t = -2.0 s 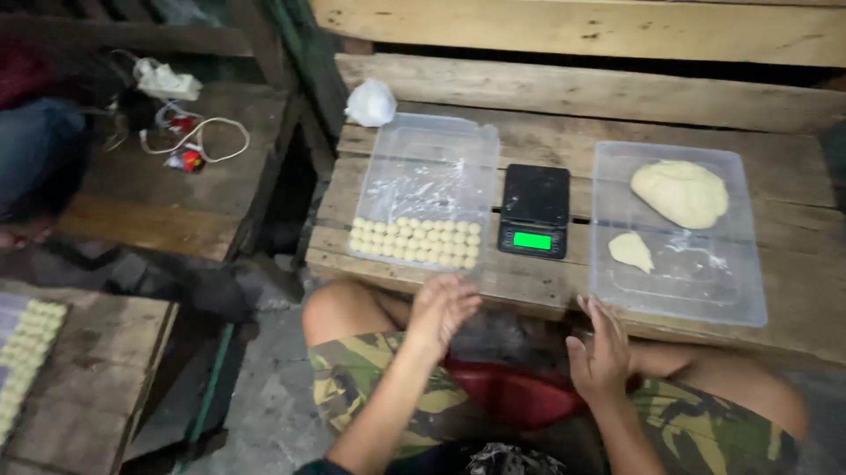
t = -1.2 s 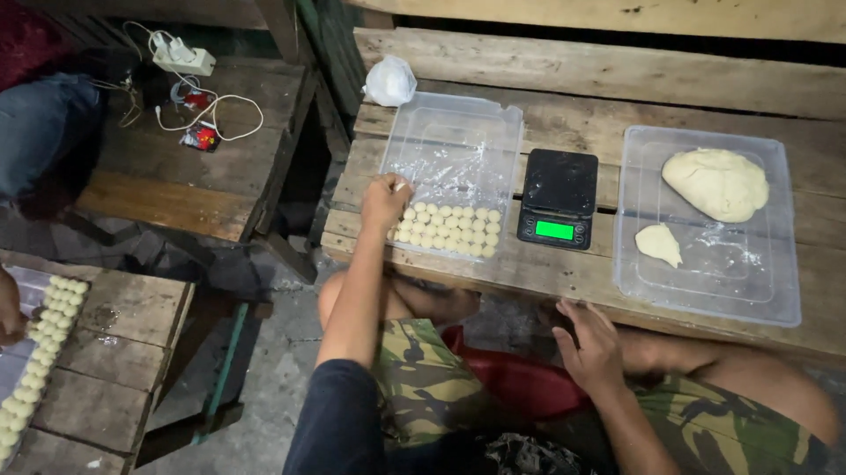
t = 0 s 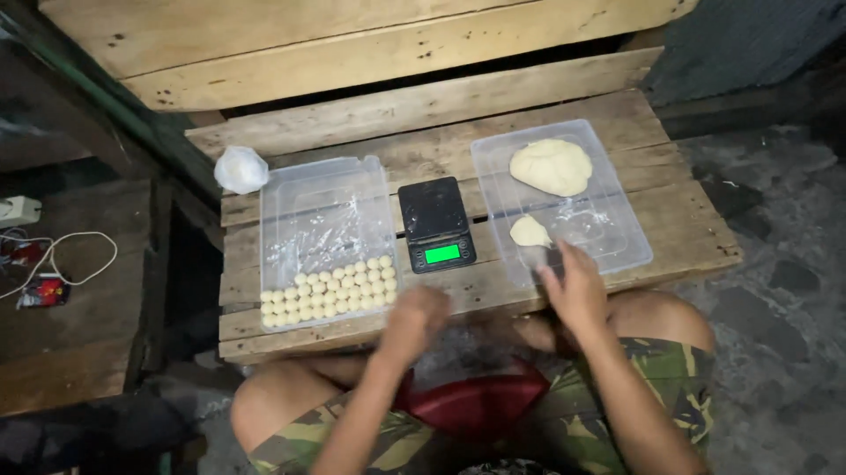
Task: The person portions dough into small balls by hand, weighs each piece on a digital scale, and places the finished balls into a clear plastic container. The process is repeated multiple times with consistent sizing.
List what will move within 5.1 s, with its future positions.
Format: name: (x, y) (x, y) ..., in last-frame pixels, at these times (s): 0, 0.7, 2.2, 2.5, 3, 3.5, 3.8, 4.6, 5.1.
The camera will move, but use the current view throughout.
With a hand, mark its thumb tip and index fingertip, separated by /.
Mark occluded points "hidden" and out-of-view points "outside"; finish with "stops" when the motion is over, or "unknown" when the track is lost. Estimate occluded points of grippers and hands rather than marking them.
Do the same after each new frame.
small dough portion: hidden (541, 230) (500, 275) (498, 286) (496, 282) (430, 213) (421, 212) stops
left hand: (448, 313)/(450, 301) (541, 266)/(532, 221) (501, 274)/(505, 278) (500, 284)/(504, 288) (500, 286)/(494, 283) (437, 214)/(432, 210) (452, 243)/(448, 236) (452, 327)/(455, 324) (456, 326)/(459, 324)
right hand: (541, 268)/(557, 241) (537, 239)/(545, 229) (516, 273)/(514, 257) (509, 275)/(506, 274) (506, 276)/(504, 276) (517, 266)/(511, 257) (528, 259)/(523, 251) stops

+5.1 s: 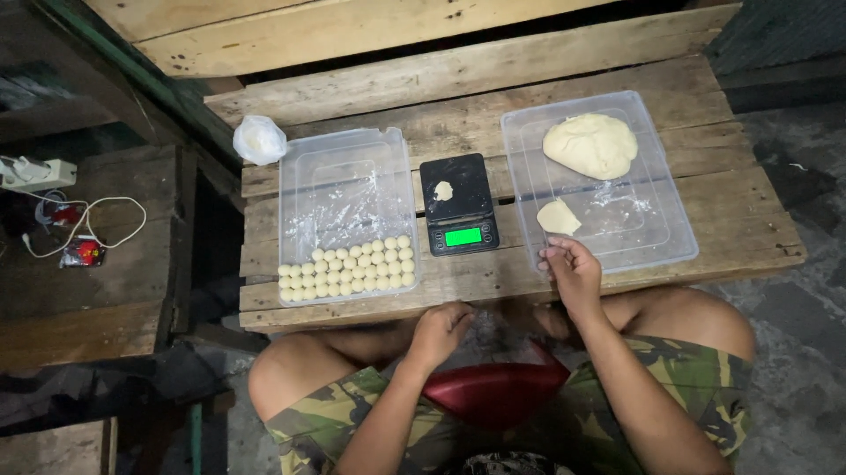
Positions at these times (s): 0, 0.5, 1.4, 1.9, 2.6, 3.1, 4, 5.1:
tiny dough scrap: hidden hidden (606, 216) (555, 231) (539, 239) (528, 248) (523, 254) hidden
left hand: (472, 315)/(475, 312) (501, 320)/(499, 319) (559, 261)/(565, 224) (559, 234)/(560, 230) (527, 240)/(533, 242) (532, 247)/(525, 244) (520, 256)/(517, 255) (477, 227)/(478, 226)
right hand: (550, 251)/(550, 241) (564, 225)/(576, 222) (603, 215)/(599, 213) (556, 227)/(552, 230) (544, 236)/(539, 231) (526, 249)/(534, 247) (523, 250)/(526, 257) (544, 240)/(546, 226)

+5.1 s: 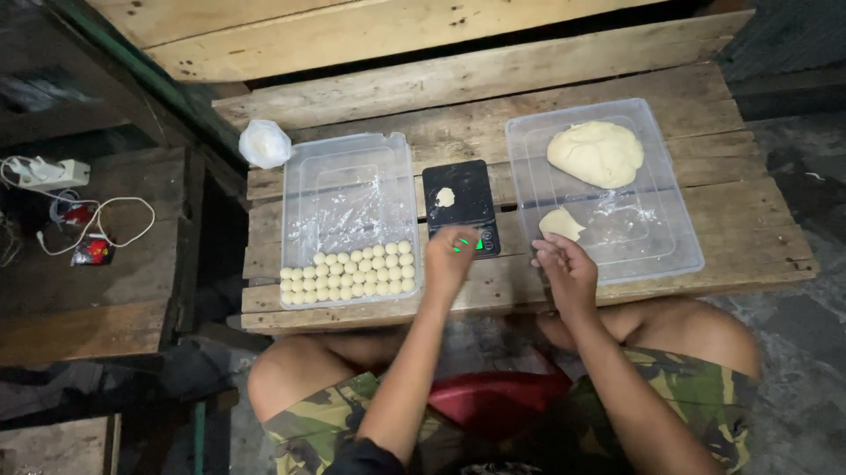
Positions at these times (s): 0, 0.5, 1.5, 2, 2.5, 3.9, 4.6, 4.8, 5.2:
tiny dough scrap: hidden (456, 199) (461, 208) (461, 208) (461, 208) (501, 282) (451, 198) hidden hidden
left hand: (476, 236)/(478, 235) (463, 205)/(460, 204) (450, 247)/(467, 237) (470, 285)/(472, 298) (459, 215)/(455, 213) (466, 287)/(473, 292) (462, 316)/(465, 314) (467, 317)/(466, 320) (471, 312)/(473, 323)
right hand: (544, 251)/(546, 237) (549, 249)/(547, 238) (561, 243)/(558, 236) (560, 243)/(561, 235) (563, 243)/(561, 236) (503, 279)/(501, 289) (449, 201)/(451, 197) (449, 199)/(452, 203) (467, 283)/(465, 285)

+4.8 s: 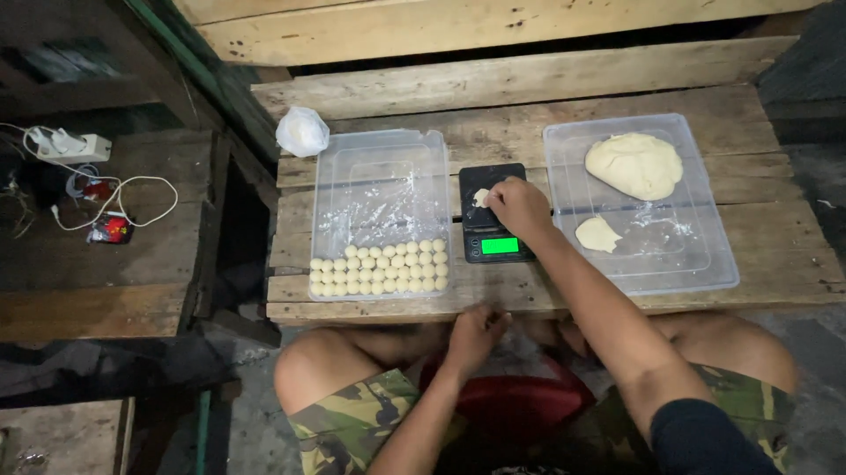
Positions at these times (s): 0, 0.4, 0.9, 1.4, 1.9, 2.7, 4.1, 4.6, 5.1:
left hand: (507, 317)/(504, 320) (512, 313)/(513, 324) (510, 303)/(535, 317) (536, 323)/(535, 321) (487, 212)/(484, 194) (553, 292)/(563, 298) (531, 352)/(556, 382) (574, 405)/(574, 365) (550, 400)/(554, 345)
right hand: (491, 198)/(494, 203) (516, 282)/(512, 285) (568, 280)/(569, 284) (609, 236)/(615, 236) (614, 277)/(613, 268) (597, 317)/(600, 266) (577, 450)/(572, 353) (634, 373)/(632, 306) (576, 461)/(579, 368)

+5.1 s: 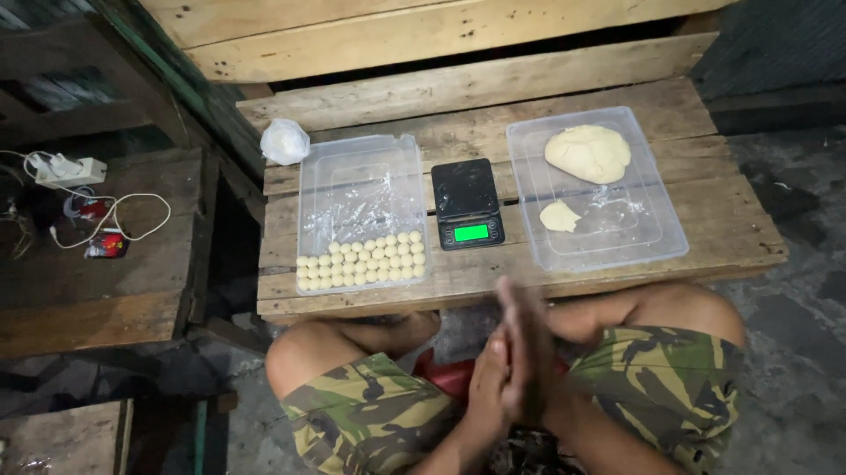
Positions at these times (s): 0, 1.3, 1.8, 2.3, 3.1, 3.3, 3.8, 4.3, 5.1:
left hand: (501, 347)/(507, 306) (529, 346)/(531, 314) (451, 345)/(503, 299) (455, 343)/(494, 301) (460, 333)/(498, 292) (494, 353)/(515, 310) (494, 331)/(495, 311) (494, 340)/(500, 310) (355, 279)/(359, 276)
right hand: (513, 383)/(512, 305) (565, 347)/(579, 280) (503, 401)/(517, 316) (500, 442)/(495, 332) (499, 361)/(498, 317) (492, 407)/(498, 319) (518, 379)/(529, 293) (505, 392)/(507, 295) (563, 317)/(559, 272)

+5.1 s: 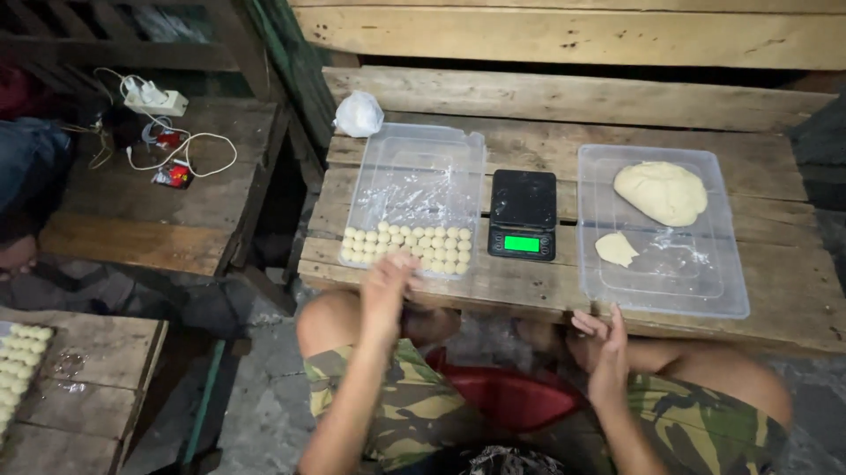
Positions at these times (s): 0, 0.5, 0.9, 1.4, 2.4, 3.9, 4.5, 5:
ragged dough piece: hidden hidden hidden hidden hidden (646, 258) (635, 257) (613, 264)
left hand: (410, 261)/(415, 259) (374, 214)/(369, 215) (372, 219)/(378, 213) (412, 241)/(400, 220) (593, 340)/(616, 303) (613, 286)/(629, 248) (639, 265)/(634, 254) (599, 271)/(597, 264)
right hand: (613, 349)/(614, 303) (595, 328)/(590, 298) (594, 328)/(588, 298) (595, 326)/(586, 297) (610, 252)/(625, 248) (646, 256)/(643, 256) (653, 261)/(642, 255) (614, 263)/(614, 258)

